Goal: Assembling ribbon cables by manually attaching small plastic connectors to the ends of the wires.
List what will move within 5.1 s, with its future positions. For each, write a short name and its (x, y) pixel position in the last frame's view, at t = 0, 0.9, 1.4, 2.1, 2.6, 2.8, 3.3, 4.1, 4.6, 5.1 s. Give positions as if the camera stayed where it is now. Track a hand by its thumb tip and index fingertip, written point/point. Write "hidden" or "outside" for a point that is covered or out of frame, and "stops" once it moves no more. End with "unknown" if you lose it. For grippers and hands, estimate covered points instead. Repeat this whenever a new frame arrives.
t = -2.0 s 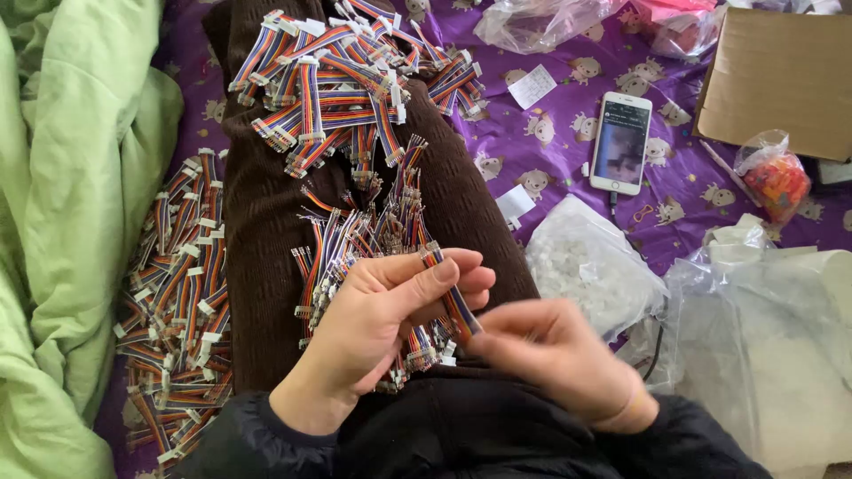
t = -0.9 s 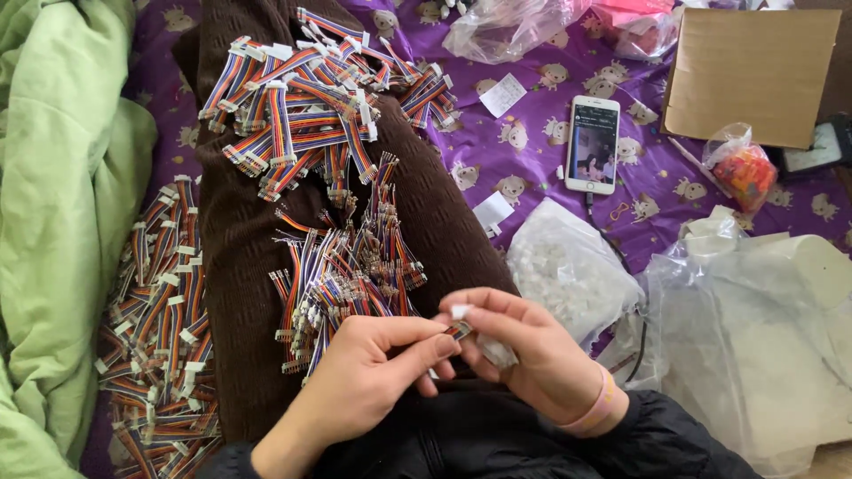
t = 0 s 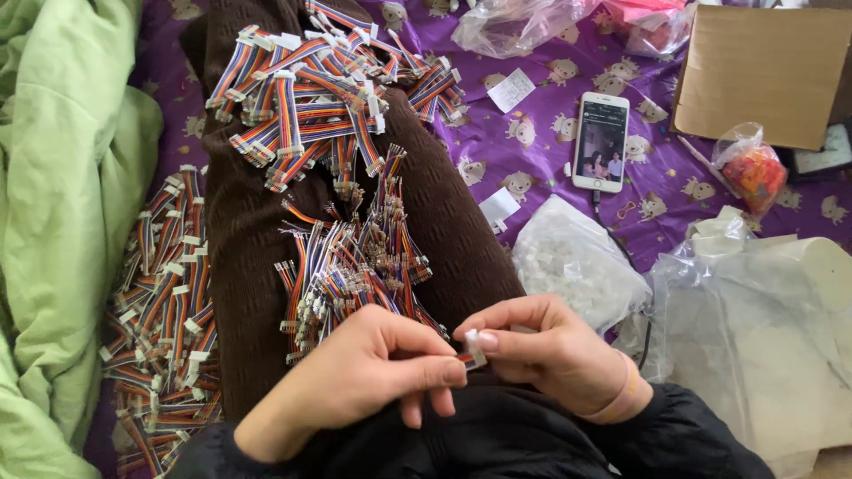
multicolored ribbon cable: (461, 361) (451, 359) (444, 345) (453, 337) (442, 337) (440, 336) (441, 331) (437, 321) hidden hidden
multicolored ribbon cable: hidden hidden hidden hidden hidden hidden hidden hidden (435, 311) (452, 287)
small white plastic connector: (474, 346) (469, 356) (459, 343) (463, 337) (455, 338) (453, 337) (456, 331) (452, 318) hidden hidden
left hand: (465, 372)/(457, 400) (454, 369)/(443, 397) (456, 355)/(431, 389) (459, 358)/(444, 377) (443, 352)/(430, 376) (443, 345)/(410, 365) (445, 341)/(432, 348) (441, 320)/(426, 328) (411, 299)/(419, 307) (459, 311)/(467, 317)
right hand: (477, 341)/(458, 338) (472, 354)/(456, 350) (460, 349)/(448, 344) (465, 341)/(456, 338) (456, 341)/(444, 337) (456, 339)/(444, 330) (461, 333)/(450, 320) (457, 317)/(439, 311) (452, 343)/(466, 355) (478, 343)/(468, 364)

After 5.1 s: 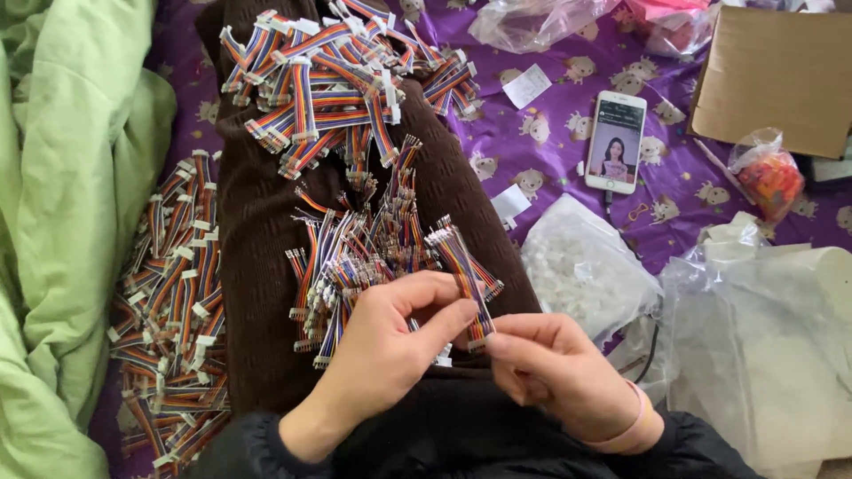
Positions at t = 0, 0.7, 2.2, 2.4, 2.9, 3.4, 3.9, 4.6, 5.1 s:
multicolored ribbon cable: (466, 285) (478, 370) (493, 343) (498, 341) (485, 358) (477, 358) (473, 360) stops
small white plastic connector: hidden hidden hidden (509, 340) (493, 351) (488, 354) (484, 359) stops
left hand: (473, 308)/(481, 315) (505, 362)/(508, 389) (488, 356)/(500, 373) (486, 356)/(496, 374) (480, 376)/(463, 407) (476, 381)/(464, 403) (474, 379)/(459, 403) (470, 379)/(458, 395) (471, 377)/(459, 394)
right hand: (490, 341)/(478, 362) (487, 308)/(461, 323) (500, 335)/(481, 333) (499, 359)/(476, 323) (500, 353)/(483, 341) (494, 357)/(472, 341) (490, 358)/(477, 349) (482, 361)/(475, 358) (483, 361)/(477, 356)

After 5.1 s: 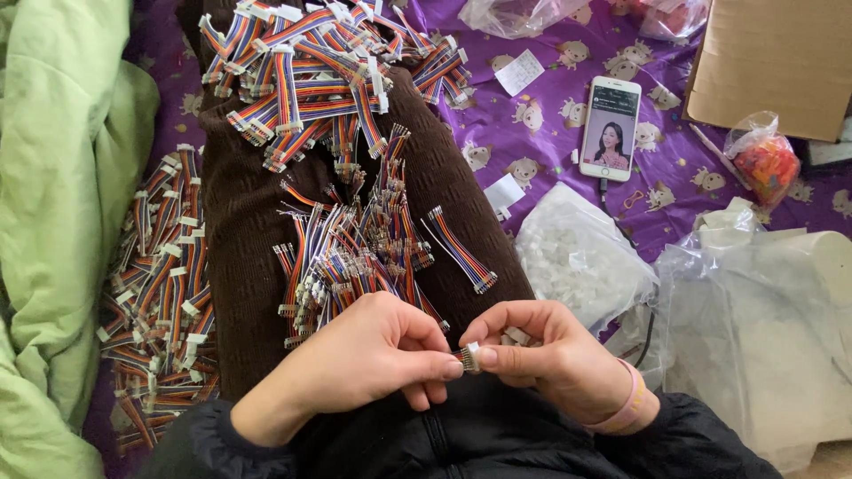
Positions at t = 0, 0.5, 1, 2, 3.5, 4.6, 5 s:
multicolored ribbon cable: (457, 358) (452, 353) (455, 342) (454, 336) (284, 84) stops
multicolored ribbon cable: (459, 249) (459, 249) (459, 249) (459, 249) (470, 279) (460, 366) (454, 310)
small white plastic connector: (473, 357) (469, 351) (466, 342) (467, 333) hidden hidden hidden
left hand: (462, 370)/(450, 387) (460, 367)/(452, 385) (463, 352)/(450, 373) (461, 346)/(436, 388) (497, 320)/(518, 308) (501, 334)/(510, 351) (466, 313)/(488, 321)
right hand: (474, 353)/(468, 347) (470, 348)/(464, 343) (467, 348)/(460, 335) (469, 340)/(464, 328) (494, 318)/(489, 339) (483, 298)/(463, 311) (496, 311)/(468, 278)

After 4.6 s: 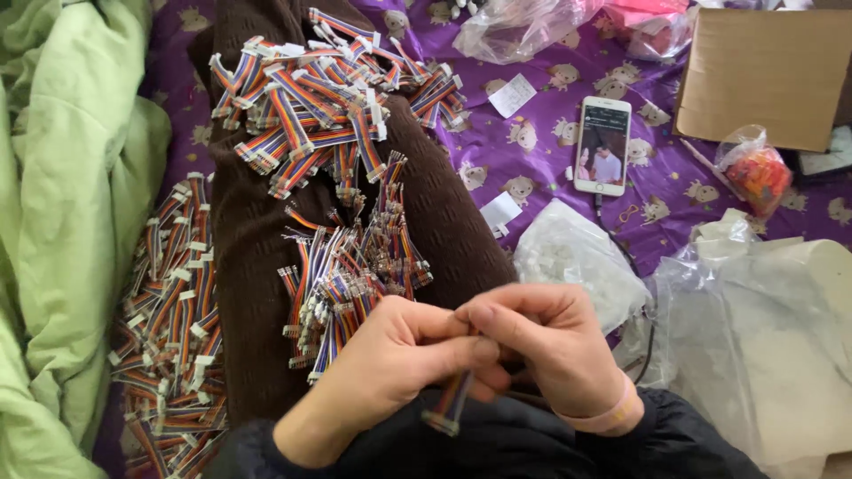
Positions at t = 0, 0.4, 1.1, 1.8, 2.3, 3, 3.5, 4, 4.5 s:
multicolored ribbon cable: (457, 379) (451, 325) (452, 368) (453, 388) (412, 393) (405, 395) (405, 394) (406, 394) (443, 357)
small white plastic connector: hidden (481, 317) (464, 351) (466, 366) (476, 360) (471, 364) (464, 365) (463, 366) (469, 337)
left hand: (494, 348)/(504, 364) (462, 328)/(483, 336) (469, 382)/(477, 396) (464, 397)/(470, 414) (457, 387)/(456, 406) (452, 388)/(450, 411) (452, 387)/(444, 407) (451, 382)/(442, 399) (458, 369)/(455, 388)
right hand: (477, 313)/(459, 326) (493, 325)/(466, 294) (466, 358)/(449, 348) (468, 377)/(456, 374) (486, 365)/(465, 354) (480, 367)/(463, 363) (468, 364)/(459, 358) (464, 364)/(461, 363) (471, 343)/(466, 335)

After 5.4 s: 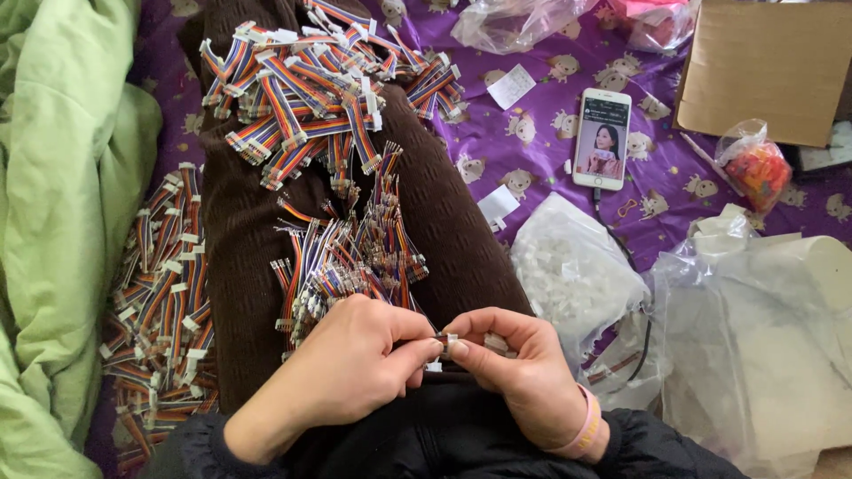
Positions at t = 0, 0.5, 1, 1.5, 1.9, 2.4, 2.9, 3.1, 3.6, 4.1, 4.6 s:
multicolored ribbon cable: (429, 346) (357, 227) (286, 110) stops
multicolored ribbon cable: hidden hidden (399, 314) (430, 293) (437, 370) (428, 336) (439, 347) (456, 360) (442, 369) (427, 378) (423, 371)
small white plastic connector: (450, 345) (368, 209) (285, 73) stops
small white plastic connector: hidden hidden hidden hidden hidden (477, 304) (460, 334) (453, 338) (468, 353) stops
left hand: (438, 351)/(416, 381) (331, 155)/(315, 73) (393, 326)/(365, 368) (458, 332)/(478, 311) (466, 353)/(488, 361) (444, 322)/(467, 323) (451, 355)/(460, 372) (462, 367)/(475, 382) (451, 379)/(443, 407) (448, 383)/(443, 408) (449, 377)/(445, 400)
right hand: (449, 346)/(447, 338) (441, 289)/(435, 301) (423, 346)/(434, 368) (453, 345)/(432, 338) (471, 313)/(445, 332) (495, 293)/(443, 269) (462, 343)/(437, 336) (463, 341)/(429, 306) (475, 353)/(463, 346) stops

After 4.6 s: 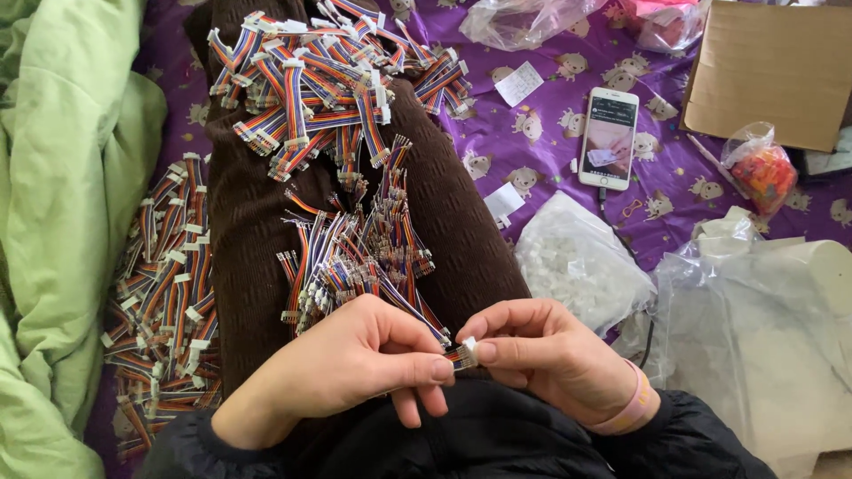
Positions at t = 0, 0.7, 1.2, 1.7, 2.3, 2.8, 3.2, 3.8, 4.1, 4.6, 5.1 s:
multicolored ribbon cable: (429, 367) (410, 384) (426, 370) (435, 359) (439, 349) (437, 339) (436, 291) (325, 76) stops
multicolored ribbon cable: (410, 307) (410, 307) (410, 307) (410, 307) (410, 307) (410, 307) (410, 307) (467, 291) (474, 290) (460, 307) (473, 360)
small white plastic connector: (470, 349) (467, 360) (461, 358) (458, 354) (459, 346) (454, 339) (443, 286) hidden hidden hidden hidden
left hand: (454, 375)/(450, 397) (450, 383)/(441, 406) (449, 380)/(441, 397) (449, 368)/(444, 390) (442, 356)/(431, 384) (443, 348)/(434, 360) (410, 312)/(410, 324) (473, 351)/(496, 327) (481, 336)/(500, 306) (420, 279)/(451, 274) (494, 333)/(494, 364)
right hand: (477, 352)/(463, 343) (472, 365)/(461, 355) (463, 360)/(457, 355) (460, 357)/(454, 349) (461, 352)/(454, 341) (457, 345)/(453, 336) (458, 310)/(443, 303) (479, 332)/(481, 349) (464, 344)/(476, 383) (455, 358)/(488, 386) (479, 307)/(460, 317)

